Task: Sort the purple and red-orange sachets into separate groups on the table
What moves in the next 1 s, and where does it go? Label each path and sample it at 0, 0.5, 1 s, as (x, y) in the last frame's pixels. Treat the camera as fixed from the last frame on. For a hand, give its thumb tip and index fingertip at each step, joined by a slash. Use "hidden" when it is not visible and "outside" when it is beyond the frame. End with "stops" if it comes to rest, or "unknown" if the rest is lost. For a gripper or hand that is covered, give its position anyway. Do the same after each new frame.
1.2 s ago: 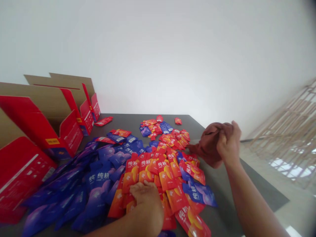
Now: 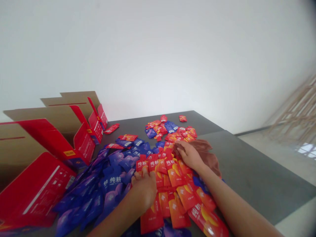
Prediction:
bunch of red-orange sachets: (163, 183) (162, 184) (155, 194)
left hand: (149, 186)/(150, 175) (147, 190)/(151, 178) (127, 227)/(137, 207)
right hand: (179, 150)/(173, 145) (178, 150)/(175, 145) (166, 185)/(160, 168)

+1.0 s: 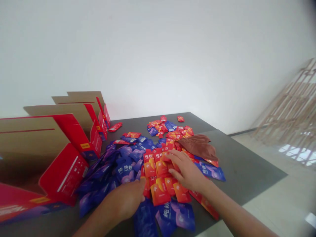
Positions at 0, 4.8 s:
bunch of red-orange sachets: (163, 178) (172, 150)
left hand: (144, 199)/(148, 187) outside
right hand: (172, 169)/(166, 157) outside/(123, 222)

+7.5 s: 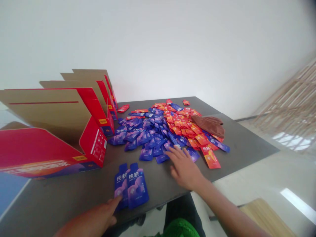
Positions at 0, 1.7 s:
purple sachet: (188, 155) (149, 180)
right hand: (171, 172)/(164, 155) (149, 197)/(143, 185)

